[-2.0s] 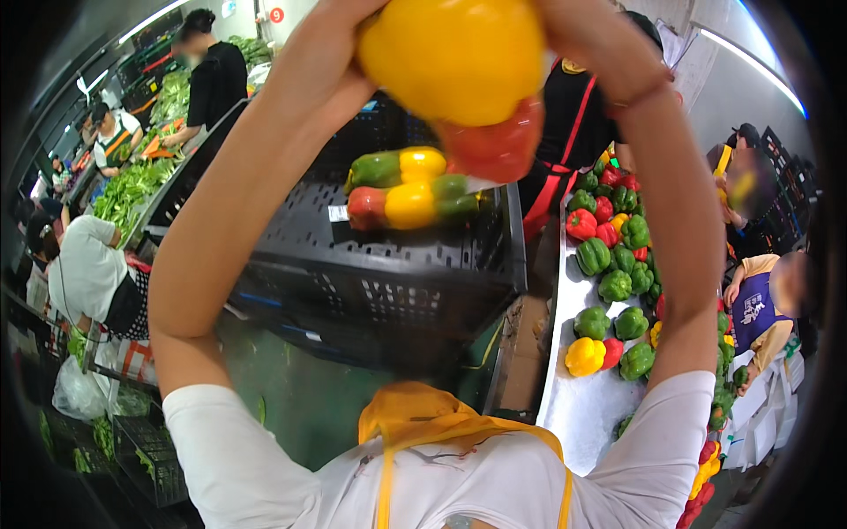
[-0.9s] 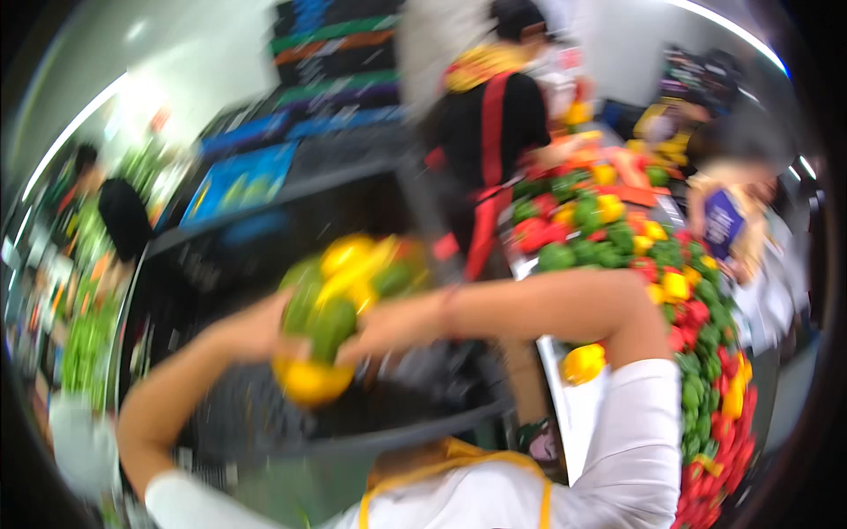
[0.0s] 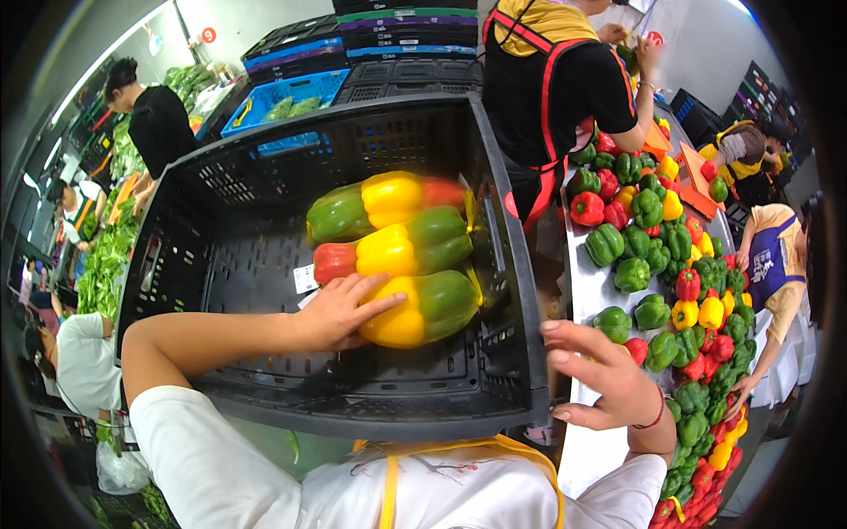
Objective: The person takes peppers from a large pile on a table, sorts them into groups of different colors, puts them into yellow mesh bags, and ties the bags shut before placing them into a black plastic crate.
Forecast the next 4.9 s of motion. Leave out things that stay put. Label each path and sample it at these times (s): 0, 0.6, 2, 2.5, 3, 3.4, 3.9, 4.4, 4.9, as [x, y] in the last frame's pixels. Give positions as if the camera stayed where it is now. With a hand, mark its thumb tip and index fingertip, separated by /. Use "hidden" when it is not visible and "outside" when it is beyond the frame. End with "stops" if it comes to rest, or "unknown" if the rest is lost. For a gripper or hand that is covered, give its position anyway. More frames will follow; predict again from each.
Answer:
filled mesh bag of three peppers: [413, 309] [400, 270] hidden hidden hidden hidden hidden hidden hidden
yellow mesh bag with white label: hidden hidden [668, 514] [606, 416] [582, 449] [574, 451] [621, 470] [626, 496] [614, 487]
red bell pepper: [635, 350] [635, 350] [635, 350] [635, 350] [634, 408] [629, 430] stops
yellow bell pepper: [610, 367] [610, 367] [610, 367] [610, 367] [613, 395] [616, 411] stops
green bell pepper: [611, 324] [611, 324] [606, 330] [622, 344] [633, 378] [641, 402] stops
left hand: [362, 337]/[403, 296] [376, 180]/[384, 154] [612, 314]/[603, 307] [610, 337]/[609, 318] [626, 370]/[629, 363] [644, 375]/[639, 375] [635, 451]/[634, 450] [643, 488]/[657, 474] [644, 477]/[648, 471]

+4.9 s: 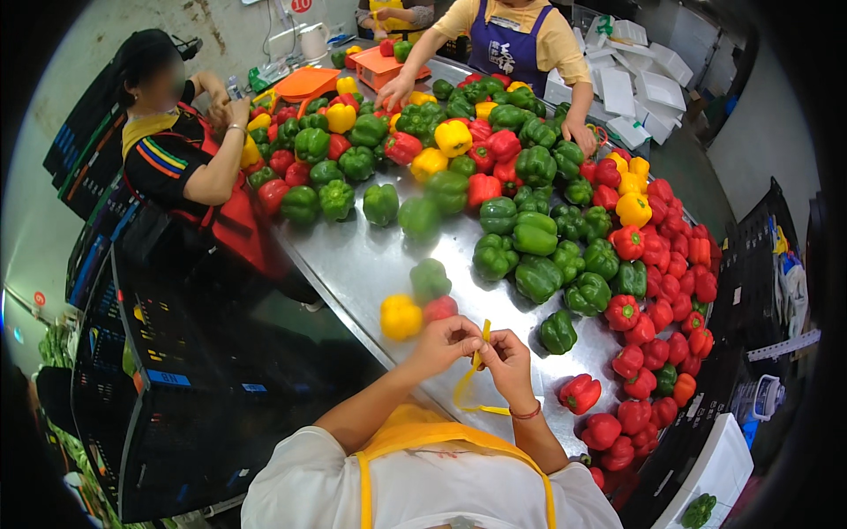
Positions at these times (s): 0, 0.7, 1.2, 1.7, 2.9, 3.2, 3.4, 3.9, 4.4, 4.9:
yellow mesh bag with white label: [470, 374] [471, 383] [472, 362] [479, 369] [485, 359] [454, 345] [447, 352] [463, 341] [474, 357] [450, 352]
left hand: [478, 344]/[479, 334] [484, 351]/[473, 358] [454, 302]/[458, 317] [467, 348]/[471, 362] [455, 355]/[472, 371] [424, 308]/[437, 315] [427, 310]/[434, 321] [442, 313]/[454, 314] [462, 366]/[475, 361] [434, 333]/[448, 333]
right hand: [483, 345]/[482, 341] [486, 355]/[485, 344] [511, 337]/[510, 338] [517, 328]/[508, 329] [519, 323]/[508, 322] [497, 342]/[481, 345] [478, 351]/[466, 355] [502, 330]/[485, 335] [501, 322]/[497, 327] [480, 348]/[472, 349]

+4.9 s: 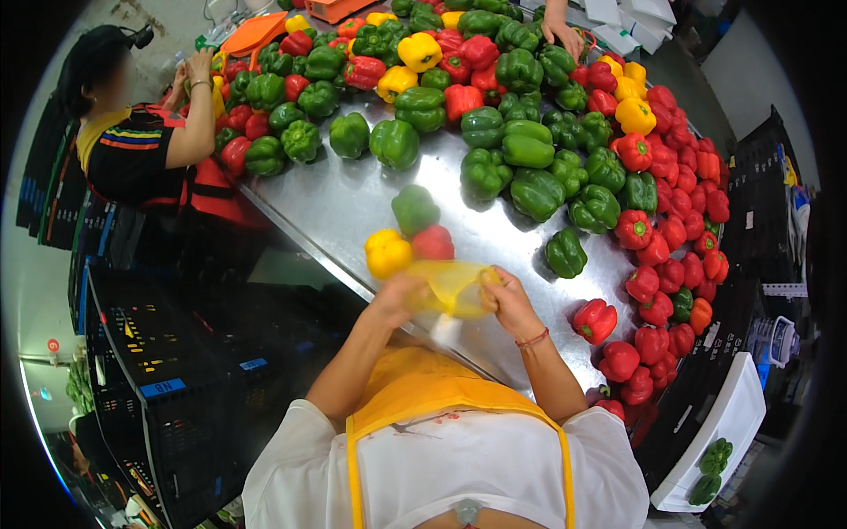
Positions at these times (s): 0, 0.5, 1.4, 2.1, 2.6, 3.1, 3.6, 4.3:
yellow mesh bag with white label: [447, 290] [431, 299] [433, 236] [461, 275] [461, 281] [462, 284] [459, 284] [456, 277]
red bell pepper: [431, 245] [431, 245] hidden [462, 281] [465, 281] [463, 286] [460, 285] [457, 275]
left hand: [425, 271]/[442, 268] [398, 273]/[406, 287] [416, 242]/[409, 236] [439, 274]/[438, 267] [442, 274]/[443, 271] [441, 275]/[438, 271] [437, 276]/[438, 271] [439, 272]/[434, 262]
right hand: [479, 281]/[471, 282] [462, 291]/[456, 301] [447, 224]/[448, 217] [481, 264]/[480, 263] [486, 258]/[481, 260] [488, 259]/[484, 264] [486, 271]/[487, 265] [478, 261]/[477, 260]

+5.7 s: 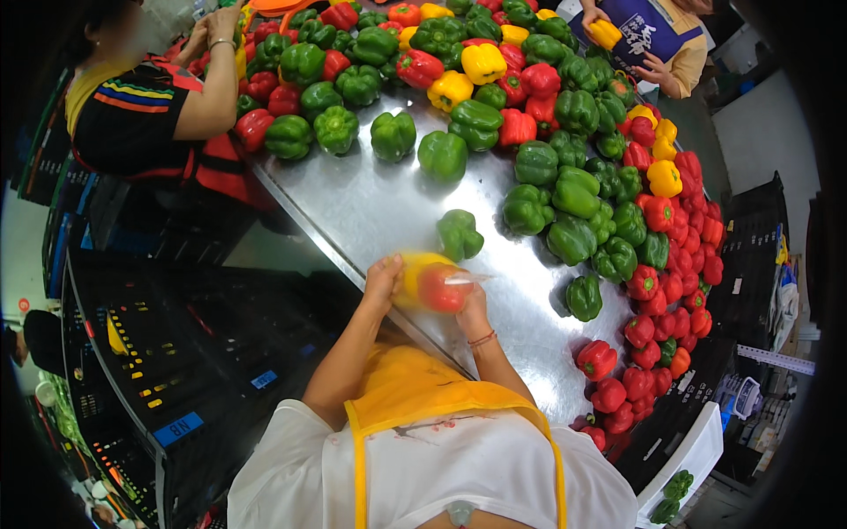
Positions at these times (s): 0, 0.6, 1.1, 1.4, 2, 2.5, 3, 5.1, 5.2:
yellow mesh bag with white label: [429, 282] [424, 284] [456, 229] [456, 234] [471, 234] [478, 239] [484, 246] [469, 281] [465, 293]
red bell pepper: [443, 288] [430, 291] [458, 230] [460, 228] [489, 233] [500, 242] [508, 250] hidden hidden
yellow bell pepper: [418, 276] [417, 275] [454, 223] [450, 241] [457, 233] [460, 235] [465, 243] [428, 291] [436, 305]
green bell pepper: [458, 234] [458, 234] hidden hidden hidden hidden hidden [483, 274] [476, 285]
left hand: [399, 254]/[399, 267] [398, 261]/[399, 266] [429, 201]/[429, 208] [425, 209]/[428, 212] [431, 212]/[431, 215] [430, 215]/[428, 221] [432, 221]/[431, 231] [484, 222]/[474, 237] [476, 278]/[470, 284]
right hand: [459, 282]/[452, 274] [440, 289]/[441, 283] [487, 222]/[479, 226] [492, 222]/[481, 234] [501, 221]/[495, 215] [527, 225]/[504, 214] [502, 236]/[489, 228] [520, 292]/[532, 266] [503, 305]/[512, 283]

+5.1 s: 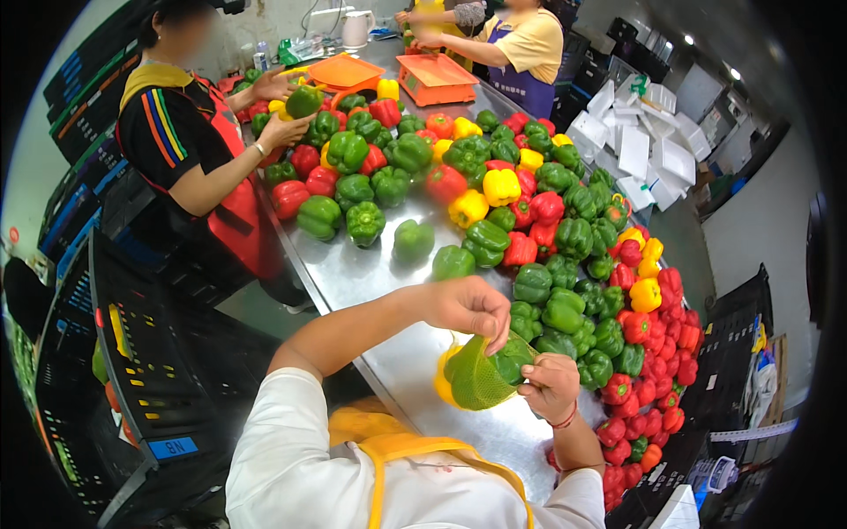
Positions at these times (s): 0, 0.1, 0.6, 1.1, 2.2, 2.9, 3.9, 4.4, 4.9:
yellow mesh bag with white label: [478, 373] [471, 383] [467, 407] [462, 428] [478, 412] [492, 411] [463, 390] [450, 389] [443, 384]
red bell pepper: hidden hidden hidden hidden hidden hidden [454, 442] [475, 426] [468, 425]
yellow bell pepper: [449, 376] [448, 389] [450, 403] [441, 428] [461, 435] [480, 435] [457, 401] [450, 394] [444, 388]
green bell pepper: [490, 369] [481, 378] [471, 409] [469, 431] [478, 415] [494, 406] [479, 355] [440, 352] [431, 345]
left hand: [500, 330]/[488, 340] [486, 371]/[477, 376] [490, 408]/[475, 407] [492, 426]/[500, 412] [508, 395]/[498, 402] [512, 395]/[518, 377] [448, 334]/[481, 331] [423, 352]/[443, 336] [427, 314]/[433, 316]
right hand: [514, 386]/[527, 367] [497, 396]/[508, 380] [487, 414]/[496, 404] [474, 420]/[476, 397] [557, 361]/[568, 341] [532, 375]/[531, 369] [526, 282]/[517, 280] [433, 288]/[426, 292] [431, 290]/[425, 289]

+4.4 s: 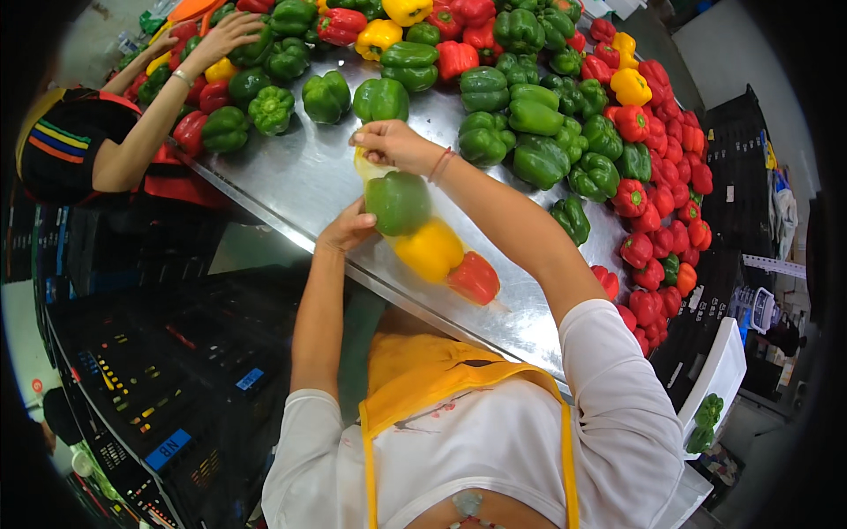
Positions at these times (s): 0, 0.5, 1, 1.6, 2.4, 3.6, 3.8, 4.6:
red bell pepper: [472, 278] [467, 278] [468, 282] [487, 268] [489, 273] stops
yellow bell pepper: [429, 249] [423, 244] [421, 250] [431, 256] [431, 266] [422, 254] [421, 256] [433, 267]
green bell pepper: [397, 204] [387, 201] [390, 207] [390, 214] [397, 220] [398, 223] [395, 227] [397, 233]
left hand: [372, 212]/[398, 185] [370, 169]/[380, 168] [358, 179]/[371, 177] [375, 204]/[386, 179] [374, 193]/[376, 198] [391, 204]/[396, 196] [388, 197]/[396, 200] [354, 185]/[361, 202]
right hand: [355, 137]/[352, 145] [356, 140]/[352, 142] [405, 242]/[423, 203] [406, 240]/[418, 217] [399, 247]/[410, 227] [411, 271]/[430, 214] [410, 272]/[428, 213] [418, 275]/[430, 214]

